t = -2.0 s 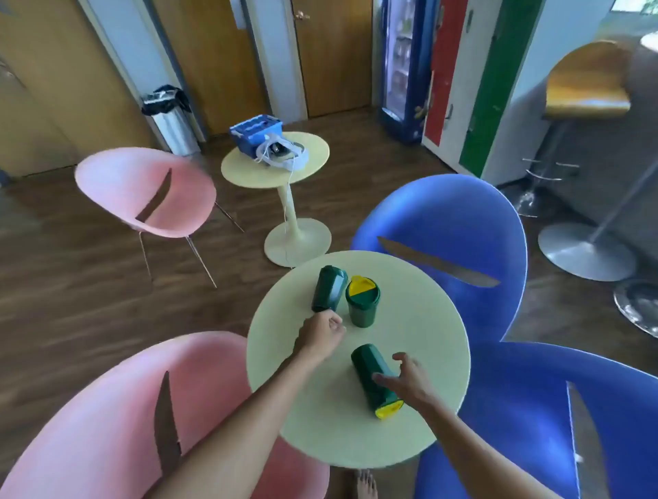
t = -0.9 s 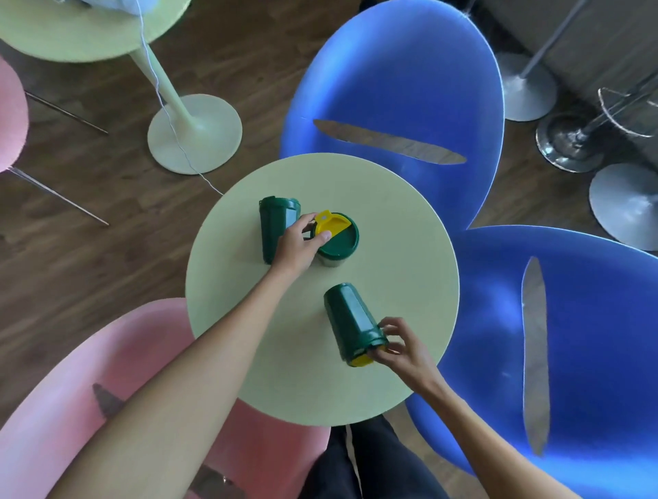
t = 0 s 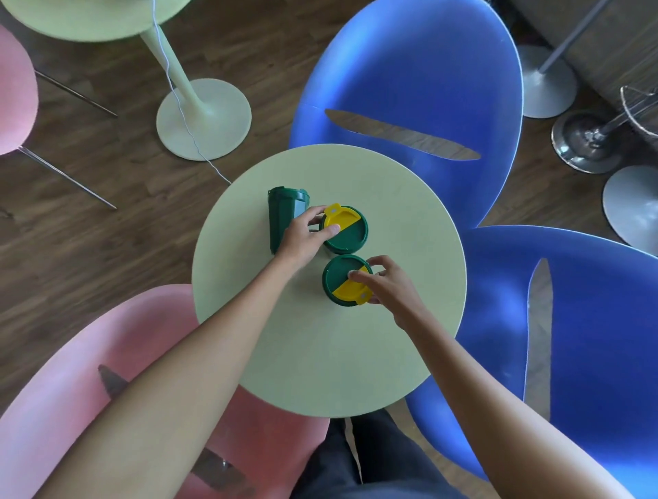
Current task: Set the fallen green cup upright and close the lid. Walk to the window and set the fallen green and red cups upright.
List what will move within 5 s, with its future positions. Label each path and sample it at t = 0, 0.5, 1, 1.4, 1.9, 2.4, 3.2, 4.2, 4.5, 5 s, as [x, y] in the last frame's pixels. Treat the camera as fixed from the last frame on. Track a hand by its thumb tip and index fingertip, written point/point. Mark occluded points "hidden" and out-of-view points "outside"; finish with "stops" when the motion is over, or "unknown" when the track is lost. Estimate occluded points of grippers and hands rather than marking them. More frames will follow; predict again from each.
green cup with yellow lid flap: [287, 217] [289, 222] [285, 231] [281, 250] [291, 255] [298, 252] [307, 235] [307, 235] hidden hidden
left hand: [338, 226]/[331, 209] [300, 208]/[265, 180] [302, 234]/[271, 205] [300, 279]/[265, 251] [287, 260]/[269, 239] [293, 255]/[274, 235] [281, 254]/[271, 238] outside outside outside
right hand: [350, 271]/[362, 263] [350, 271]/[364, 264] [349, 272]/[362, 263] [346, 270]/[360, 262] [347, 271]/[360, 264] [345, 273]/[358, 268] [360, 266]/[372, 262] outside outside outside

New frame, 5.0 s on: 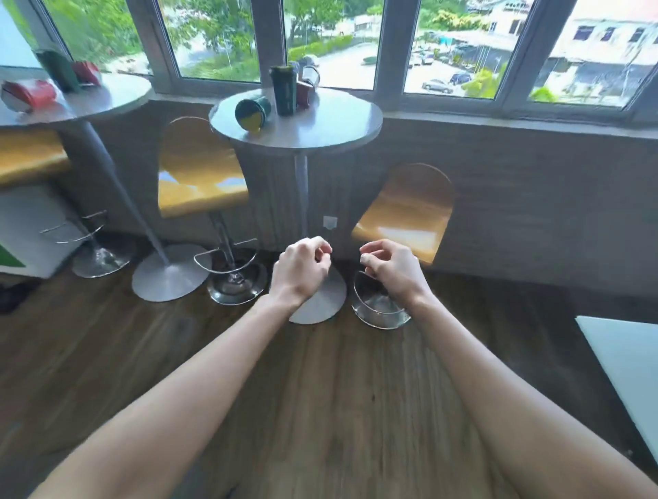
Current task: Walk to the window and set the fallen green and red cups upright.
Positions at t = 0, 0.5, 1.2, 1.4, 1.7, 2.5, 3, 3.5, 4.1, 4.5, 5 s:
green cup with yellow lid flap: [253, 112] [253, 112] [253, 112] [255, 107] [258, 86] [262, 94] [271, 96] stops
green cup with yellow lid flap: [284, 91] [284, 91] [284, 91] [286, 96] [286, 95] [291, 98] [302, 102] stops
red cup with white lid flap: [303, 95] [303, 95] [303, 95] [303, 95] [303, 95] [303, 95] [303, 95] [303, 95] [296, 97] [282, 78] [287, 85]
left hand: [326, 256]/[331, 255] [285, 133]/[286, 133] [268, 125]/[243, 103] [267, 116]/[242, 95] [267, 78]/[250, 65] [268, 108]/[255, 93] [272, 109]/[266, 96] [258, 65]/[259, 74] [287, 76]/[287, 94] [272, 68]/[282, 61] [282, 68]/[290, 62]
right hand: [365, 258]/[359, 255] [317, 124]/[315, 123] [274, 84]/[287, 66] [276, 90]/[285, 71] [278, 89]/[285, 69] [276, 95]/[294, 82] [285, 100]/[307, 86] [293, 59]/[301, 58] [289, 72]/[293, 71] stops

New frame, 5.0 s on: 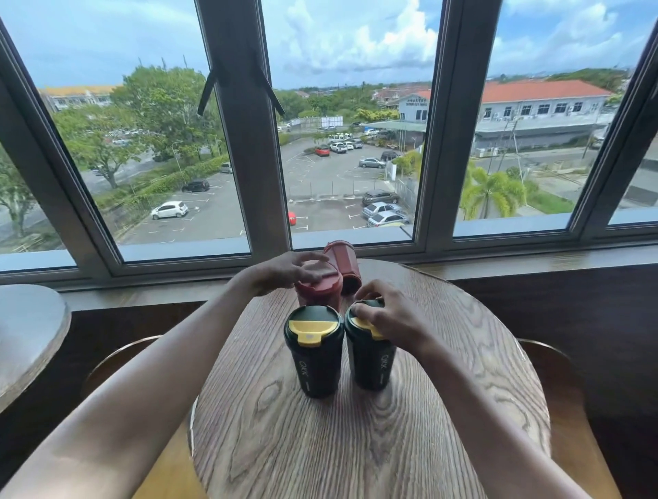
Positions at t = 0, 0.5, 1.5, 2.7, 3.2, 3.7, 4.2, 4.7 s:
red cup with white lid flap: [344, 264] [344, 264] [342, 270] [346, 273] [362, 279] [363, 285] stops
left hand: [322, 281]/[328, 262] [314, 285]/[319, 268] [311, 289]/[312, 280] [314, 286]/[314, 275] [317, 286]/[318, 274] [317, 286]/[318, 273] [313, 269]/[310, 269] [117, 297]/[126, 298]
right hand: [353, 306]/[354, 300] [353, 307]/[353, 302] [332, 244]/[347, 246] [348, 259]/[336, 247] [361, 268]/[360, 259] [360, 280]/[364, 269] [359, 261]/[366, 254] [169, 279]/[176, 263]

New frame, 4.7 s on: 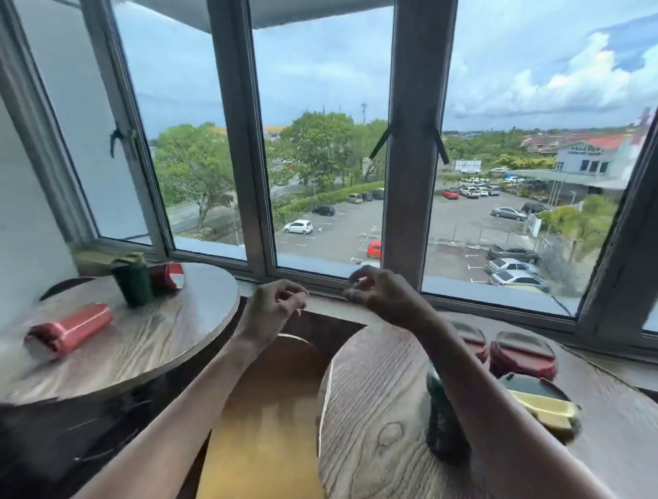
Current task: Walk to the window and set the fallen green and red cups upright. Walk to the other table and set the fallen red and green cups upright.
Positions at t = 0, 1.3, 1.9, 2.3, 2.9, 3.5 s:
red cup with white lid flap: [69, 331] [69, 331] [69, 328] [68, 317] [95, 292] [106, 290]
left hand: [303, 298]/[308, 300] [75, 288]/[81, 286] [121, 261]/[133, 254] [101, 266]/[109, 258] [81, 309]/[91, 282] [86, 299]/[104, 284]
right hand: [343, 294]/[348, 282] [81, 297]/[87, 296] [31, 336]/[70, 307] [47, 316]/[67, 294] [82, 272]/[100, 274] [161, 285]/[185, 267]

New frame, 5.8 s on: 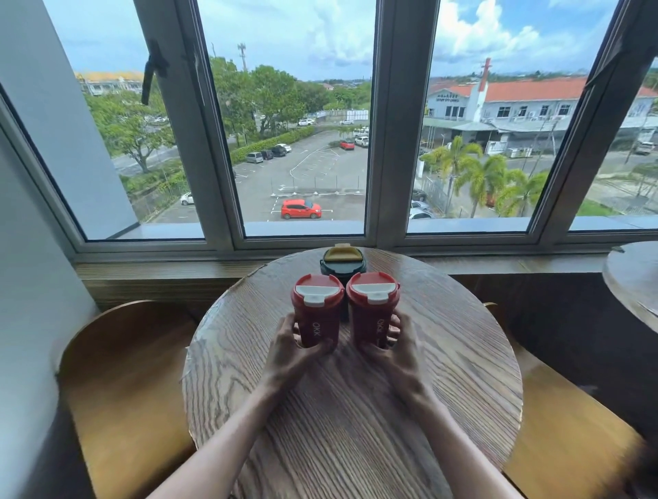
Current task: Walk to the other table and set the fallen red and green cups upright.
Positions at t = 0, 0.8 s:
left hand: [333, 344]/[312, 321] [322, 362]/[291, 326]
right hand: [361, 346]/[384, 313] [361, 360]/[395, 321]

